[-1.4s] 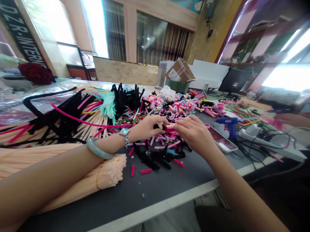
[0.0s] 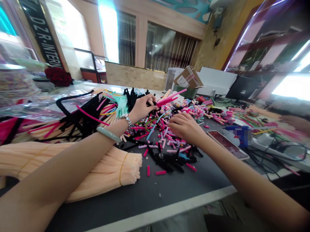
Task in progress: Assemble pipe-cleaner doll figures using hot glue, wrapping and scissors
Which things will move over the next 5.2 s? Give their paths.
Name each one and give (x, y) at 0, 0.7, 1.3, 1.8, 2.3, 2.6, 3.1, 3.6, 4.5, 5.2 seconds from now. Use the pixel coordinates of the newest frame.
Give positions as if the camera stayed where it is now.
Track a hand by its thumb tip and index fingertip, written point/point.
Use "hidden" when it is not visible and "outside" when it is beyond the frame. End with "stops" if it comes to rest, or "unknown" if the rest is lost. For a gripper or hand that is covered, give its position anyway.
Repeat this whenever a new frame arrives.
pink and peach pipe-cleaner doll figure: (165, 100) (161, 99) (165, 102) (166, 105) (166, 105) (166, 105) (167, 106) (168, 107) (171, 113) (174, 116)
left hand: (158, 107)/(155, 103) (153, 106)/(152, 101) (156, 109)/(155, 105) (156, 111)/(157, 108) (156, 111)/(157, 108) (156, 111)/(157, 108) (156, 111)/(158, 108) (158, 113)/(159, 110) (160, 117)/(162, 114) (162, 118)/(164, 117)
right hand: (171, 127)/(169, 127) (153, 128)/(152, 129) (180, 122)/(178, 124) (185, 124)/(184, 125) (186, 120)/(185, 121) (189, 119)/(188, 120) (197, 128)/(192, 126) (199, 135)/(197, 137) (176, 125)/(177, 131) (187, 143)/(183, 146)

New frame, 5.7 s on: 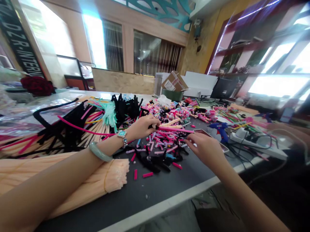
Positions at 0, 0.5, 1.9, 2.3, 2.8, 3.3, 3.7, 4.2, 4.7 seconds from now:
blue hot glue gun: (220, 129) (220, 129) (220, 129) (220, 129) (220, 129) (220, 129) (220, 129) (220, 127) (234, 119)
left hand: (155, 128)/(158, 128) (161, 135)/(162, 133) (160, 133)/(161, 129) (162, 134)/(161, 131) (162, 134)/(161, 130) (158, 130)/(158, 127) stops
right hand: (185, 140)/(188, 141) (171, 136)/(173, 133) (192, 131)/(190, 129) (179, 136)/(186, 136) (186, 131)/(186, 132) (207, 136)/(215, 144) (221, 134)/(228, 138) (217, 132)/(224, 137) (226, 122)/(234, 127)

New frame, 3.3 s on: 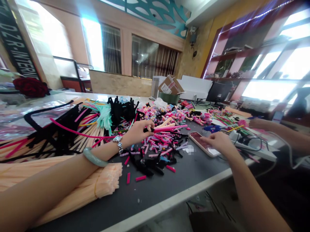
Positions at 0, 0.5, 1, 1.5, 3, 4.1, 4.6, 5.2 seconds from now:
pink and peach pipe-cleaner doll figure: (164, 128) (164, 130) (165, 132) (165, 134) (167, 144) stops
blue hot glue gun: (213, 130) (213, 130) (213, 130) (224, 122) (183, 137) stops
left hand: (153, 133)/(153, 130) (153, 133)/(154, 131) (151, 133)/(154, 133) (152, 132)/(155, 134) (153, 137)/(159, 139) stops
right hand: (201, 139)/(208, 146) (214, 137)/(221, 141) (211, 135)/(217, 140) (218, 125)/(225, 130) (177, 146)/(184, 156) (178, 147)/(186, 156) (179, 147)/(186, 156) (180, 148)/(190, 155)

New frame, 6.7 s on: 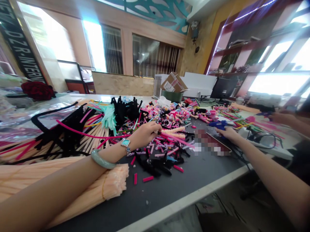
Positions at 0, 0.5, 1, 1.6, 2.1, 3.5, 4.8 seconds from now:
pink and peach pipe-cleaner doll figure: (171, 135) (164, 123) (160, 119) (155, 116) (153, 114) (160, 121) (170, 133)
left hand: (156, 132)/(160, 133) (152, 126)/(154, 125) (151, 125)/(151, 122) (148, 123)/(147, 119) (146, 122)/(144, 118) (150, 126)/(151, 123) (159, 133)/(164, 134)
right hand: (215, 129)/(221, 134) (216, 132)/(225, 136) (225, 134)/(234, 137) (178, 134)/(180, 137) (189, 144)/(186, 143) (196, 133)/(197, 135) (178, 135)/(174, 136)

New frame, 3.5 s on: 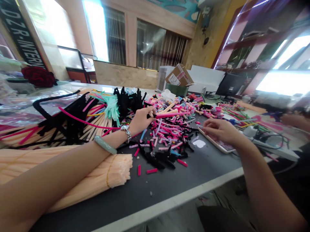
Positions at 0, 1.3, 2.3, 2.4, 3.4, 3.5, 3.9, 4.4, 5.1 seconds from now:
pink and peach pipe-cleaner doll figure: (165, 114) (177, 127) (175, 127) (175, 127) (176, 129) stops
left hand: (155, 118)/(156, 115) (164, 126)/(169, 127) (165, 126)/(169, 128) (165, 126)/(170, 128) (165, 127)/(173, 128) (165, 128)/(172, 129) (165, 128)/(172, 129) (166, 128)/(170, 129) (166, 130)/(171, 131)
right hand: (202, 128)/(204, 130) (185, 129)/(181, 130) (179, 132)/(175, 130) (179, 132)/(175, 130) (181, 135)/(176, 132) (182, 135)/(176, 133) (180, 134)/(176, 135) (179, 134)/(177, 131) (181, 134)/(179, 135)

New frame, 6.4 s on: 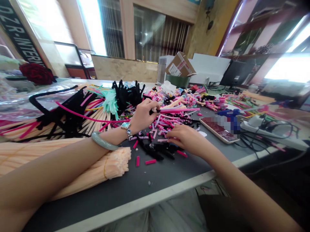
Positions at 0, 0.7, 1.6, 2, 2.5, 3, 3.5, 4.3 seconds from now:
pink and peach pipe-cleaner doll figure: (170, 110) (170, 109) (170, 109) (171, 111) (171, 114) (178, 110) (179, 113) (180, 114)
short pale pink pipe-cleaner piece: (163, 140) (164, 141) (188, 112) (186, 119) (173, 115) (172, 118) (172, 121) (172, 122)
left hand: (156, 112)/(159, 110) (156, 112)/(159, 110) (156, 112)/(160, 110) (158, 113)/(161, 111) (159, 114)/(163, 113) (166, 116)/(165, 112) (171, 124)/(170, 119) (172, 123)/(171, 120)
right hand: (168, 140)/(168, 140) (170, 139)/(168, 140) (187, 118)/(189, 114) (190, 110)/(181, 121) (180, 117)/(180, 124) (176, 121)/(178, 127) (174, 123)/(174, 126) (174, 123)/(175, 127)

